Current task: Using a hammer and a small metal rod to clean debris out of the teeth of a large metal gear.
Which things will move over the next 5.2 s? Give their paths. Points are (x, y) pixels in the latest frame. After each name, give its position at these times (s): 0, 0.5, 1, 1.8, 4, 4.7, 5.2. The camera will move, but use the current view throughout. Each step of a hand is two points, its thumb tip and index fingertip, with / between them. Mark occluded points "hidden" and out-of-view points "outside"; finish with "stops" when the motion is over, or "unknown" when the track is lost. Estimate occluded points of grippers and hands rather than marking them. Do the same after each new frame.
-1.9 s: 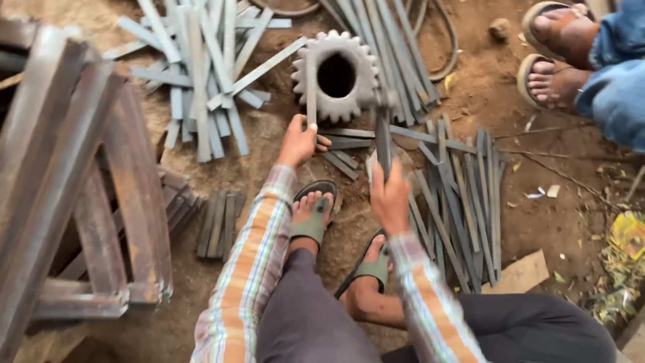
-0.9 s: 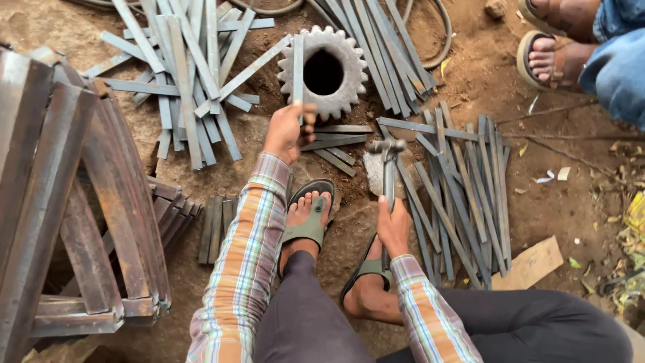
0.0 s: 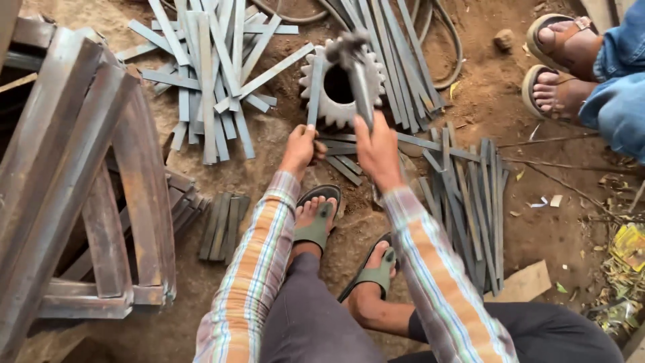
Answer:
ball-peen hammer with metal handle: (360, 86) (393, 219) (393, 200) (347, 97) (415, 265) (422, 277) (399, 157)
short flat metal strip: (315, 91) (338, 95) (323, 88) (320, 93) (324, 118) (335, 96) (321, 97)
left hand: (311, 123)/(318, 136) (331, 108)/(343, 104) (321, 110)/(334, 121) (318, 113)/(324, 128) (326, 151)/(326, 149) (335, 118)/(344, 113) (319, 128)/(321, 137)
right hand: (359, 120)/(367, 122) (384, 225)/(384, 235) (384, 214)/(385, 222) (352, 126)/(362, 123) (412, 298)/(408, 295) (420, 291)/(414, 280) (396, 212)/(390, 201)

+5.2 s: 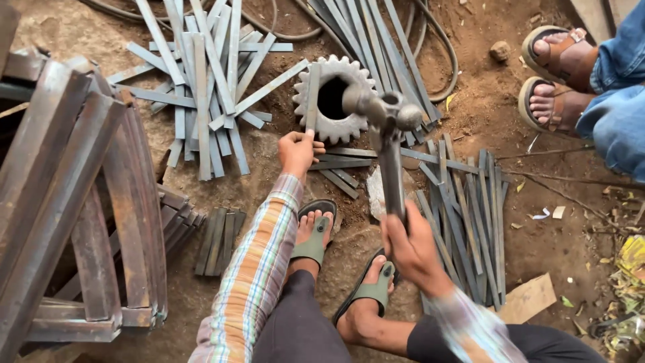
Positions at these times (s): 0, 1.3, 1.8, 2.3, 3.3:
ball-peen hammer with metal handle: (391, 161) (379, 207) (378, 224) (391, 206) (395, 116)
short flat metal strip: (312, 99) (324, 118) (334, 116) (322, 110) (321, 136)
left hand: (311, 131)/(313, 140) (328, 136)/(340, 134) (329, 122)/(349, 119) (314, 139)/(321, 142) (307, 167)/(306, 173)
right hand: (388, 219)/(382, 207) (374, 230)/(376, 238) (374, 237)/(378, 252) (383, 233)/(383, 247) (403, 169)/(410, 180)

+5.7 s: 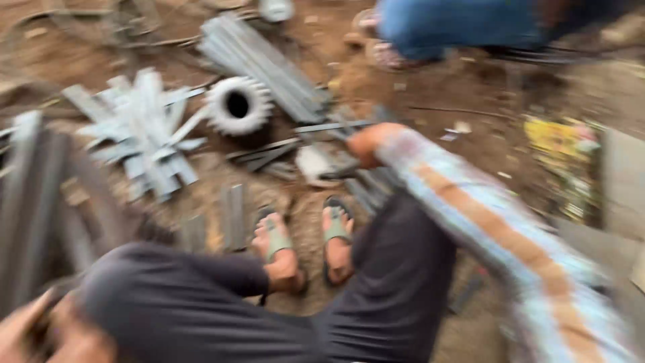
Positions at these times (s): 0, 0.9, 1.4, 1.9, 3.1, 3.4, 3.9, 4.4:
ball-peen hammer with metal handle: (345, 169) (306, 167) (309, 167) (300, 177) (342, 181) (328, 163) (295, 130) (293, 138)
left hand: (81, 307)/(73, 288) (252, 224)/(242, 222) (243, 221)/(236, 218) (237, 228)/(238, 227) (277, 166)/(267, 161) (271, 163)/(263, 155) (270, 164)/(263, 157) (271, 170)/(264, 162)
right hand: (371, 177)/(377, 171) (333, 163)/(328, 155) (335, 166)/(330, 154) (344, 164)/(339, 154) (354, 193)/(362, 187) (339, 188)/(344, 183) (305, 156)/(308, 148) (304, 158)/(308, 152)

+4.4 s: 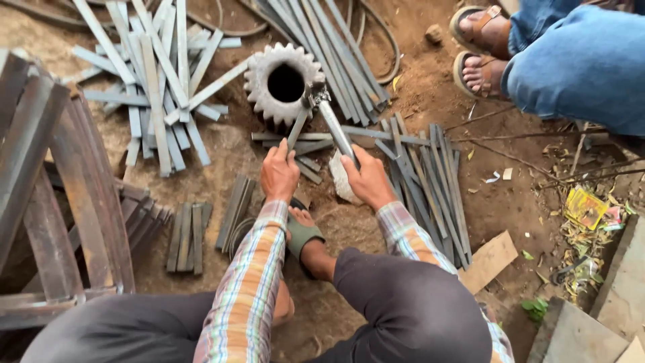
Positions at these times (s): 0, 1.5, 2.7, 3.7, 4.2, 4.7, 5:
ball-peen hammer with metal handle: (335, 129) (339, 120) (368, 199) (363, 174) (349, 133) (351, 124) (338, 141)
left hand: (292, 153)/(284, 140) (283, 149)/(286, 140) (309, 136)/(311, 131) (291, 142)/(303, 154) (298, 144)/(300, 144) (303, 152)/(292, 143) (302, 154)/(292, 151)
right hand: (343, 160)/(347, 150) (347, 157)/(351, 145) (368, 223)/(369, 227) (369, 208)/(368, 199) (354, 168)/(355, 156) (357, 163)/(360, 152) (347, 175)/(354, 161)

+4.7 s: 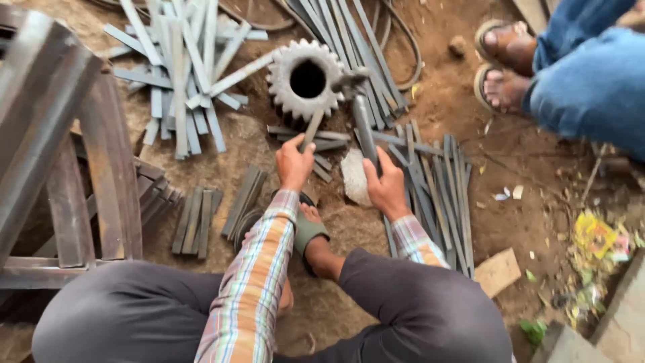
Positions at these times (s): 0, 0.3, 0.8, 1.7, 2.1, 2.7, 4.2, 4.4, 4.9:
ball-peen hammer with metal handle: (363, 121) (348, 137) (371, 207) (371, 199) (369, 198) (361, 166) (342, 103) (355, 181) (357, 204)
short flat metal strip: (311, 131) (311, 129) (300, 107) (304, 73) (301, 66) (282, 78) (279, 88) (282, 83) (277, 80)
left hand: (311, 145)/(301, 136) (310, 148)/(300, 143) (301, 133)/(305, 134) (302, 89)/(310, 86) (299, 77)/(308, 77) (274, 113)/(272, 119) (283, 122)/(283, 124) (284, 110)/(292, 109) (277, 90)/(293, 90)
right hand: (365, 161)/(369, 151) (354, 173)/(363, 159) (376, 230)/(382, 217) (370, 226)/(381, 215) (370, 226)/(378, 216) (362, 201)/(366, 202) (343, 140)/(350, 145) (355, 202)/(362, 208) (356, 223)/(365, 229)

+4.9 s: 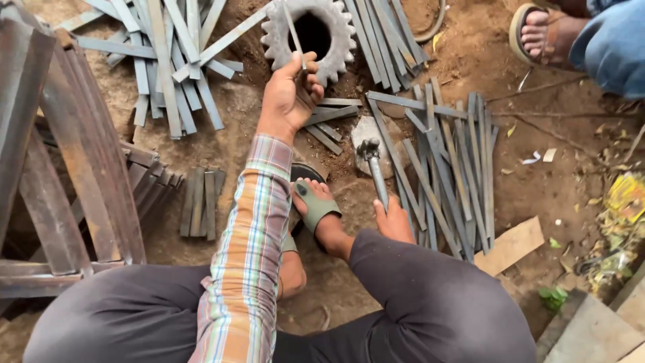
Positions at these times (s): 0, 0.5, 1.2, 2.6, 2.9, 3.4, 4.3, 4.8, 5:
ball-peen hammer with metal handle: (378, 179) (393, 90) (332, 4) (401, 157) (368, 67) (330, 42) (345, 17) (398, 141) (399, 188)
short flat metal strip: (294, 38) (301, 37) (298, 33) (300, 36) (298, 37) (293, 46) (297, 47) (300, 35) (311, 37)
left hand: (294, 50)/(312, 51) (298, 74)/(298, 83) (296, 75)/(296, 84) (294, 74)/(304, 81) (289, 71)/(303, 83) (290, 75)/(301, 85) (292, 88)/(301, 99) (307, 56)/(304, 55) (323, 49)/(313, 43)
right hand: (376, 201)/(384, 206) (384, 134)/(390, 139) (337, 56)/(351, 53) (402, 192)/(403, 202) (364, 111)/(372, 112) (343, 76)/(357, 75) (343, 62)/(359, 59) (395, 172)/(401, 180) (395, 210)/(402, 217)

